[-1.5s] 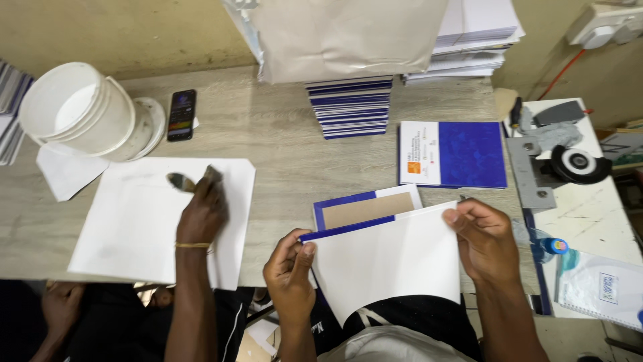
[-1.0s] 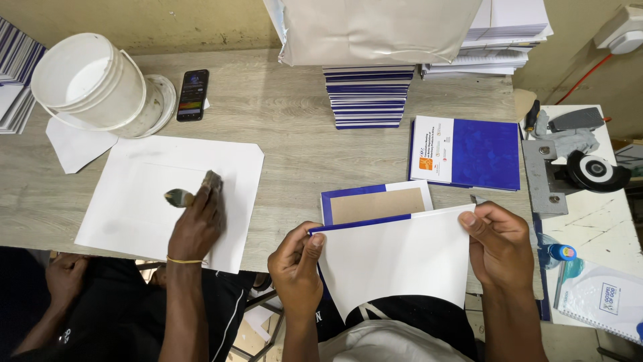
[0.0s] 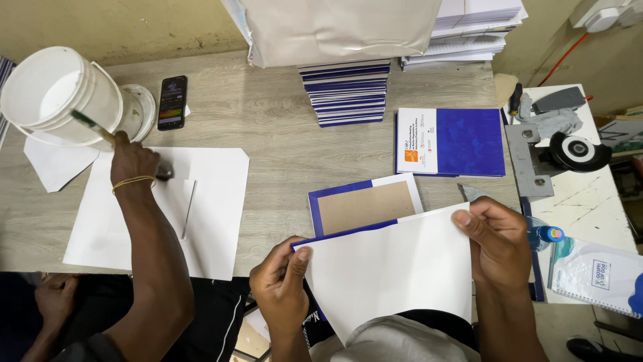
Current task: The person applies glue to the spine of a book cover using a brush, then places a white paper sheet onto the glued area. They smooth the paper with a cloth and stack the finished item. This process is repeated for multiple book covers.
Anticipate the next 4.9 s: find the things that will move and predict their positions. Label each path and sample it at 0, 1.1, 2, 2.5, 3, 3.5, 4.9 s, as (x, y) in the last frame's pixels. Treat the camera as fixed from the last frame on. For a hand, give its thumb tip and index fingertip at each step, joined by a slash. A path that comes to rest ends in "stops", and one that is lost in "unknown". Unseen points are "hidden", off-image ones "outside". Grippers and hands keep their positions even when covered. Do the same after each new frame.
blue book cover lined with white paper: (387, 269) (386, 279) (381, 263) (388, 284) (392, 283) (379, 272) (362, 207)
left hand: (306, 249)/(307, 241) (293, 254)/(306, 264) (325, 245)/(322, 247) (346, 247)/(345, 256) (351, 242)/(349, 256) (318, 232)/(319, 241) (301, 231)/(311, 222)
right hand: (459, 213)/(468, 230) (459, 216)/(467, 237) (434, 209)/(439, 216) (372, 250)/(389, 260) (378, 245)/(397, 259) (428, 225)/(433, 237) (424, 236)/(415, 227)

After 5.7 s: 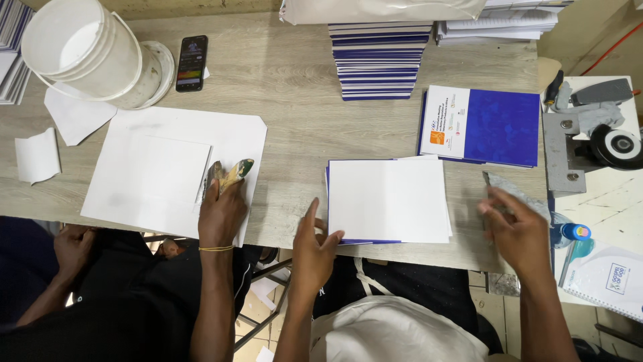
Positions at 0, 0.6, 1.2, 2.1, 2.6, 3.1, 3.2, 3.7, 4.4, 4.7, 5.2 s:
blue book cover lined with white paper: (388, 200) (388, 200) (388, 200) (388, 200) (388, 200) (388, 200) (388, 200) (379, 199) (408, 199) (409, 202) (482, 117)
crumpled grey cloth: (516, 199) (357, 158) (301, 199) (427, 233) (426, 204) (440, 203) (455, 211) (470, 222) stops
left hand: (339, 231)/(315, 198) (428, 236)/(428, 218) (427, 250)/(432, 225) (428, 241)/(410, 216) (312, 202)/(358, 186) (281, 178)/(318, 158) (272, 179)/(303, 156) (326, 169)/(325, 157) (344, 208)/(343, 232) (349, 211)/(341, 237) (436, 122)/(424, 111)
right hand: (483, 211)/(489, 188) (372, 186)/(366, 184) (323, 238)/(315, 242) (435, 249)/(438, 250) (413, 228)/(411, 217) (418, 224)/(415, 211) (453, 205)/(458, 195) (428, 187)/(443, 170) (484, 171)/(473, 190) (476, 187)/(467, 174) (530, 121)/(534, 104)

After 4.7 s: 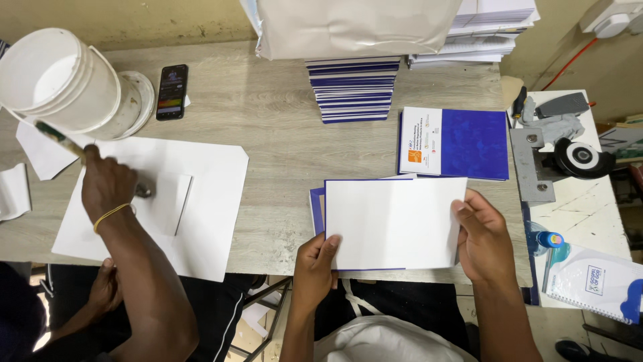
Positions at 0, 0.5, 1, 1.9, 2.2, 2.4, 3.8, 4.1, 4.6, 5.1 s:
blue book cover lined with white paper: (394, 223) (455, 136) (452, 137) (434, 146) (438, 145) (441, 146) (437, 147) stops
small stack of finished blue covers: (453, 144) (453, 144) (453, 144) (435, 138) (438, 137) (442, 138) (436, 150) stops
stack of unlined cardboard book covers: (367, 221) (367, 221) (367, 221) (367, 221) (367, 221) (367, 221) (367, 221) (367, 221) (373, 232) (374, 278)
left hand: (337, 236)/(330, 263) (414, 143)/(402, 132) (425, 119)/(404, 124) (384, 144)/(374, 126) (390, 144)/(380, 132) (395, 143)/(383, 132) (383, 135)/(368, 115) (323, 228)/(303, 212) (319, 232)/(321, 224) (329, 284)/(323, 280)
right hand: (456, 205)/(446, 192) (501, 138)/(503, 122) (499, 142)/(506, 133) (457, 151)/(486, 130) (461, 148)/(489, 132) (465, 154)/(491, 138) (437, 109)/(438, 117) (416, 196)/(426, 174) (420, 224)/(424, 219) (419, 251)/(408, 247)

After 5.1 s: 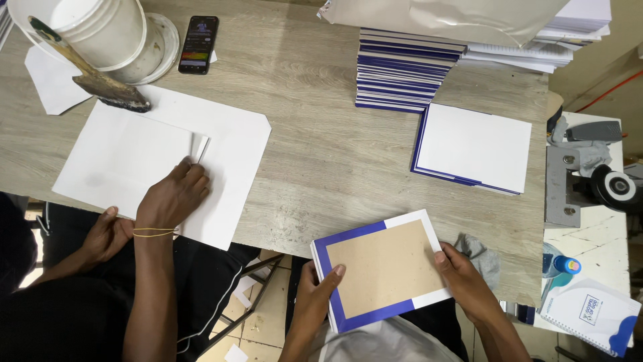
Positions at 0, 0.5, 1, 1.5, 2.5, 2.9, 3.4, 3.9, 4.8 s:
stack of unlined cardboard book covers: (384, 269) (399, 239) (392, 229) (389, 231) (390, 223) (392, 227) (387, 228) (391, 220) (382, 233)
left hand: (340, 268)/(332, 263) (347, 272)/(326, 207) (352, 268)/(321, 186) (361, 266)/(328, 203) (392, 252)/(397, 197) (365, 259)/(375, 188) (356, 244)/(325, 174) (354, 217)/(336, 189) (349, 167)/(321, 158)
right hand: (436, 250)/(422, 244) (432, 267)/(444, 225) (420, 273)/(457, 197) (408, 266)/(447, 202) (404, 256)/(451, 194) (399, 261)/(453, 202) (401, 260)/(463, 202) (408, 253)/(456, 203) (414, 192)/(455, 188)

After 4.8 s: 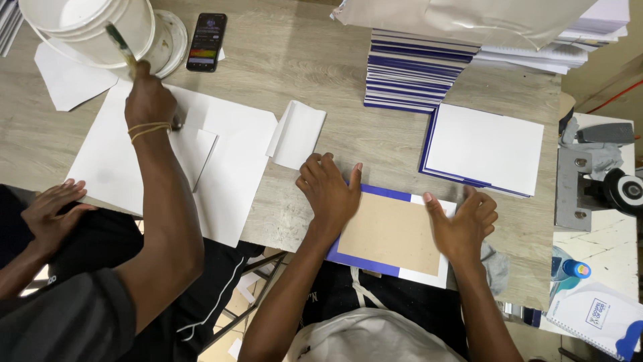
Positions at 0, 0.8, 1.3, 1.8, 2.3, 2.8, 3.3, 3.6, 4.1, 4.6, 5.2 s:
white paper sheet: (296, 135) (310, 143) (384, 281) (391, 264) (391, 236) (395, 240) (398, 244) (400, 253) (411, 268) (422, 284) (420, 294)
blue and white cardboard book cover: (391, 234) (397, 234) (397, 234) (397, 234) (397, 234) (398, 237) (401, 238) (404, 248) (414, 263) (424, 280) (423, 289)
left hand: (359, 167)/(331, 158) (286, 133)/(295, 133) (374, 264)/(374, 264) (341, 237)/(339, 247) (345, 198)/(337, 188) (358, 204)/(343, 190) (358, 211)/(343, 190) (339, 217)/(336, 192) (347, 229)/(344, 207) (348, 240)/(350, 231) (344, 250)/(346, 242)
right hand: (425, 195)/(466, 191) (483, 230)/(484, 225) (412, 277)/(417, 275) (449, 267)/(456, 278) (447, 224)/(459, 219) (448, 230)/(459, 216) (453, 233)/(470, 221) (472, 236)/(474, 232) (498, 242)/(495, 249) (511, 252)/(511, 268) (520, 266)/(523, 286)

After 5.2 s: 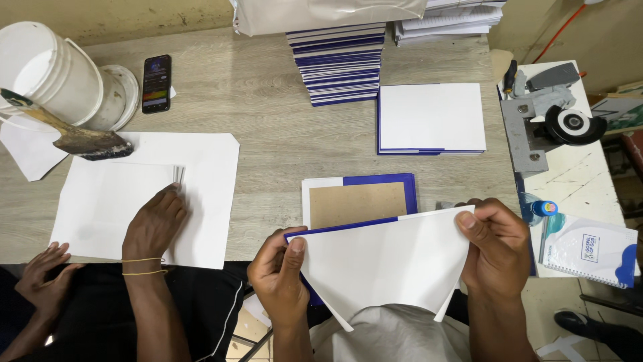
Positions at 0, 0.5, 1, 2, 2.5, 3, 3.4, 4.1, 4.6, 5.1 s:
crumpled grey cloth: (445, 206) (445, 206) (445, 206) (445, 206) (456, 229) (409, 206) (466, 211) (277, 237) (275, 226) (333, 190)
white paper sheet: (382, 263) (384, 265) (355, 241) (374, 206) (365, 214) stops
blue and white cardboard book cover: (381, 257) (382, 259) (353, 238) (372, 206) (365, 213) stops
left hand: (298, 238)/(303, 232) (304, 235)/(308, 259) (264, 229)/(273, 230) (311, 238)/(307, 217) (356, 228)/(340, 203) (393, 205)/(362, 176) (421, 258)/(380, 203) (404, 238)/(400, 216) (394, 236)/(399, 228) (409, 250)/(393, 212)
right hand: (464, 214)/(472, 231) (463, 204)/(450, 208) (423, 232)/(438, 255) (433, 231)/(423, 236) (464, 231)/(466, 214) (415, 210)/(415, 201) (484, 219)/(478, 203) (321, 206)/(311, 209) (315, 229)/(307, 231) (357, 183)/(346, 182)

